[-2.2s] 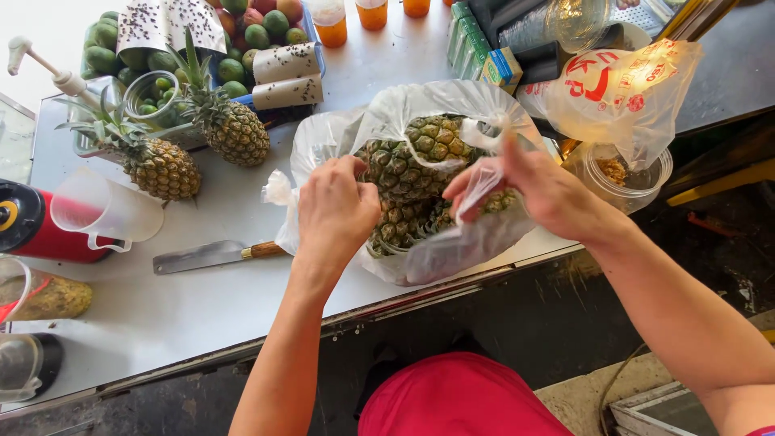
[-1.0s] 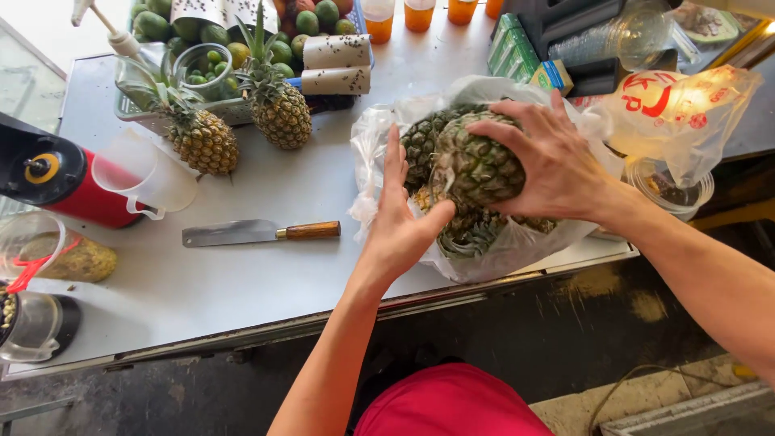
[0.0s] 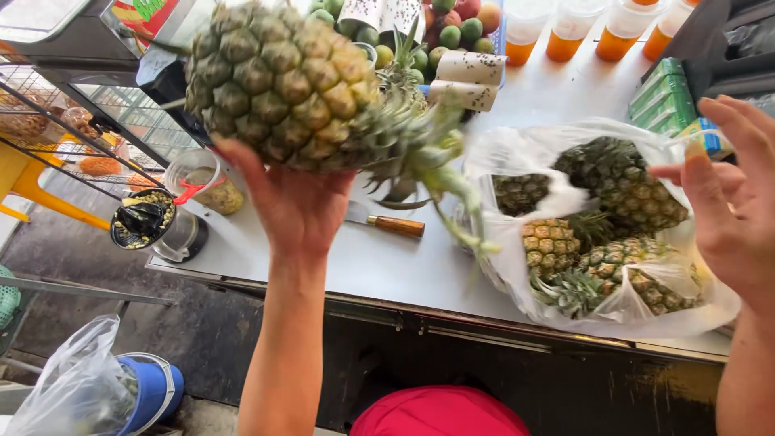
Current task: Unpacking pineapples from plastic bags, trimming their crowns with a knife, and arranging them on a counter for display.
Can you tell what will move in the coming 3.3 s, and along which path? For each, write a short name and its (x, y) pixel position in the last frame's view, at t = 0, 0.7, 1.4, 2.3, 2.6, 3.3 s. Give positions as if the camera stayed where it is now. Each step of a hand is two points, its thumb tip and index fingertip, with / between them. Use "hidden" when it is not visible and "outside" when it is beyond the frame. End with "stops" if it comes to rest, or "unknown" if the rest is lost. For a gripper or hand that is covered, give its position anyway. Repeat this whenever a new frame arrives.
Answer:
wooden-handled knife: (367, 218) (384, 212) (408, 217) (395, 209) (396, 215) (430, 211)
green-yellow pineapple: (291, 91) (338, 224) (381, 215) (378, 215) (379, 219) (366, 233)
left hand: (234, 148)/(285, 88) (326, 248)/(321, 184) (380, 243)/(381, 182) (382, 235)/(377, 177) (378, 238)/(379, 179) (360, 243)/(354, 178)
right hand: (692, 161)/(705, 110) (397, 229)/(400, 201) (399, 262)/(416, 243) (397, 250)/(406, 235) (399, 258)/(409, 242) (427, 258)/(433, 230)

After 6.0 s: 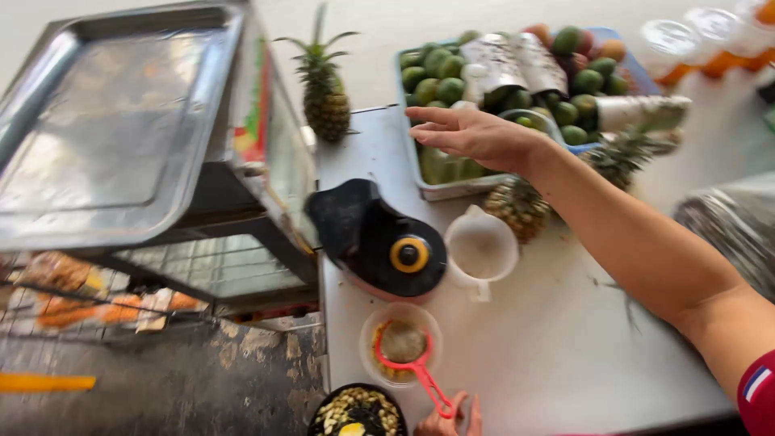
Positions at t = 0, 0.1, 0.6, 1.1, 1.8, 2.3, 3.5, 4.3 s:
translucent white plastic bag: (733, 230) (733, 230) (733, 230) (719, 231) (701, 234) (712, 227) (703, 244) (703, 244)
wooden-handled knife: hidden (625, 285) (625, 285) (625, 285) (625, 285) (625, 285) (673, 330) (595, 336)
green-yellow pineapple: outside outside outside outside outside outside (629, 283) (653, 340)
left hand: (473, 403)/(464, 396) (463, 408)/(455, 400) outside outside outside outside (614, 288)/(621, 258) (665, 390)/(679, 305)
right hand: (417, 134)/(407, 110) (507, 140)/(490, 91) outside outside outside outside (752, 393)/(760, 330) (650, 408)/(664, 347)

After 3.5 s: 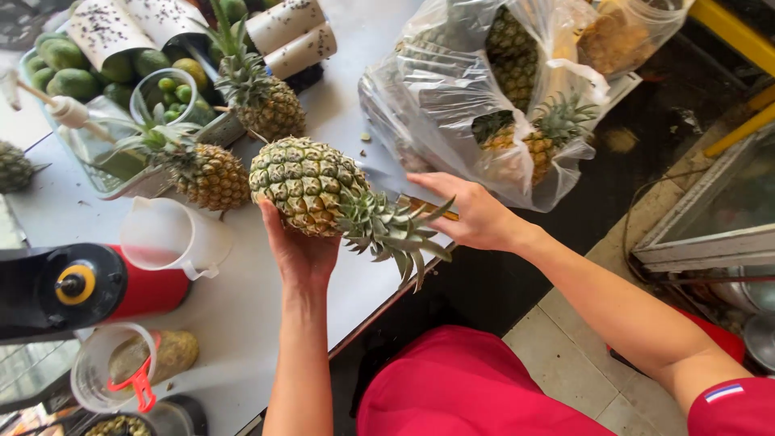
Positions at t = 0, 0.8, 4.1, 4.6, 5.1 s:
wooden-handled knife: (406, 197) (379, 227) hidden (387, 204) (387, 204)
green-yellow pineapple: (308, 185) (353, 220) (32, 155) (25, 123) outside
left hand: (260, 203)/(294, 168) (374, 253)/(337, 188) unknown
right hand: (421, 226)/(408, 176) (402, 267)/(400, 214) (33, 192)/(40, 126) (19, 152)/(29, 79) (26, 164)/(33, 117)

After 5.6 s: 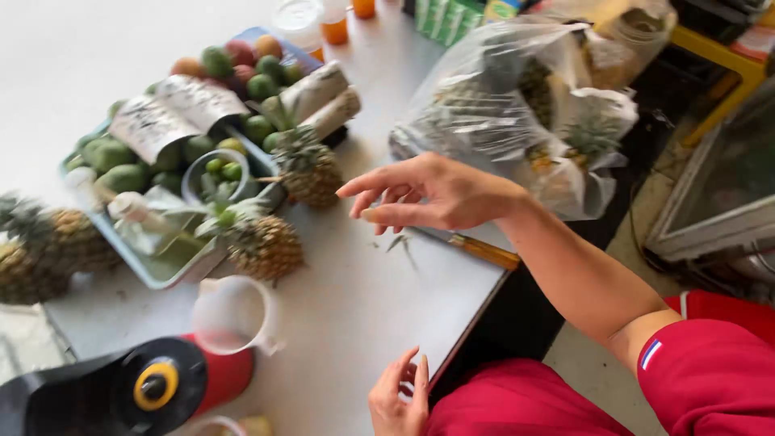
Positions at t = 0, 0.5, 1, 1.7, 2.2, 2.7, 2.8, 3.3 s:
translucent white plastic bag: (521, 115) (491, 125) (464, 128) (556, 106) (547, 106) (497, 121) (484, 121) (455, 97)
golden-orange pineapple: hidden (565, 165) (559, 180) (553, 135) (505, 102) (376, 167) (353, 196) (313, 364)
left hand: (421, 361)/(414, 347) (572, 186)/(555, 133) (554, 219)/(529, 157) (553, 177)/(498, 114) (517, 127)/(413, 102) (311, 206)/(308, 153) (283, 243)/(291, 180) (340, 366)/(212, 332)
right hand: (380, 210)/(350, 189) (605, 168)/(587, 169) (564, 202)/(557, 195) (618, 147)/(679, 86) (564, 220)/(539, 181) (548, 237)/(519, 227) (541, 241)/(516, 225) (383, 332)/(296, 233)

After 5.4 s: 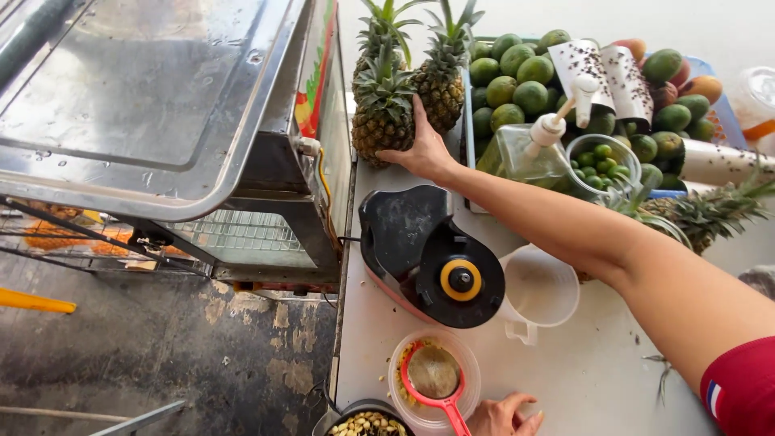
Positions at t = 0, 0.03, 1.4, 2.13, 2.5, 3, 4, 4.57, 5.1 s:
translucent white plastic bag: (758, 283) (758, 283) outside outside outside stops
golden-orange pineapple: (384, 127) (385, 129) (402, 113) stops
dark green pineapple: hidden hidden outside outside outside outside (644, 372) (642, 367) (644, 375)
right hand: (380, 153)/(420, 91) (388, 154)/(424, 96) outside outside outside outside outside outside outside

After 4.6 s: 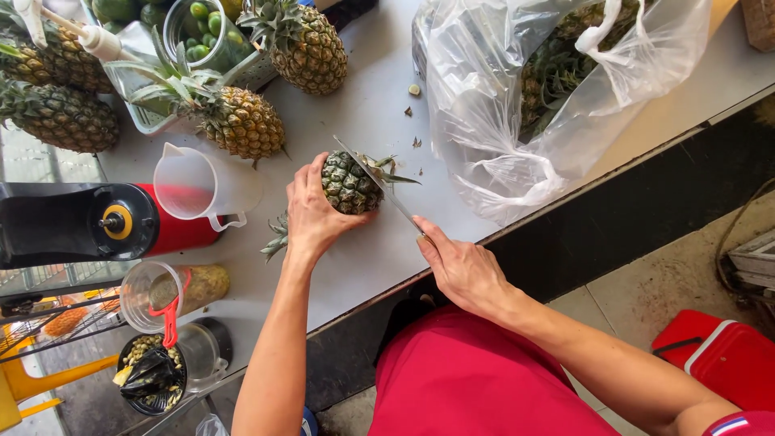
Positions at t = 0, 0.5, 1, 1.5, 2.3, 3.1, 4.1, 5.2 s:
wooden-handled knife: (390, 196) (384, 192) (371, 170) (396, 150) hidden hidden hidden (300, 130)
dark green pineapple: (348, 183) (349, 188) (350, 188) (336, 214) (216, 171) (49, 121) (103, 117) (39, 120)
red and black juicer base: (107, 222) (107, 222) (107, 222) (107, 222) (107, 222) (95, 231) (85, 230) (83, 216)
left hand: (369, 217)/(324, 154) (366, 218)/(323, 157) (366, 223)/(326, 161) (364, 245)/(305, 185) (89, 306)/outside outside/(28, 213) outside/(26, 231) outside
right hand: (423, 245)/(418, 215) (413, 236)/(410, 208) (395, 207)/(393, 186) (421, 195)/(413, 170) (254, 118)/(219, 119) (47, 147)/(1, 41) (121, 147)/(96, 67) (103, 140)/(110, 112)

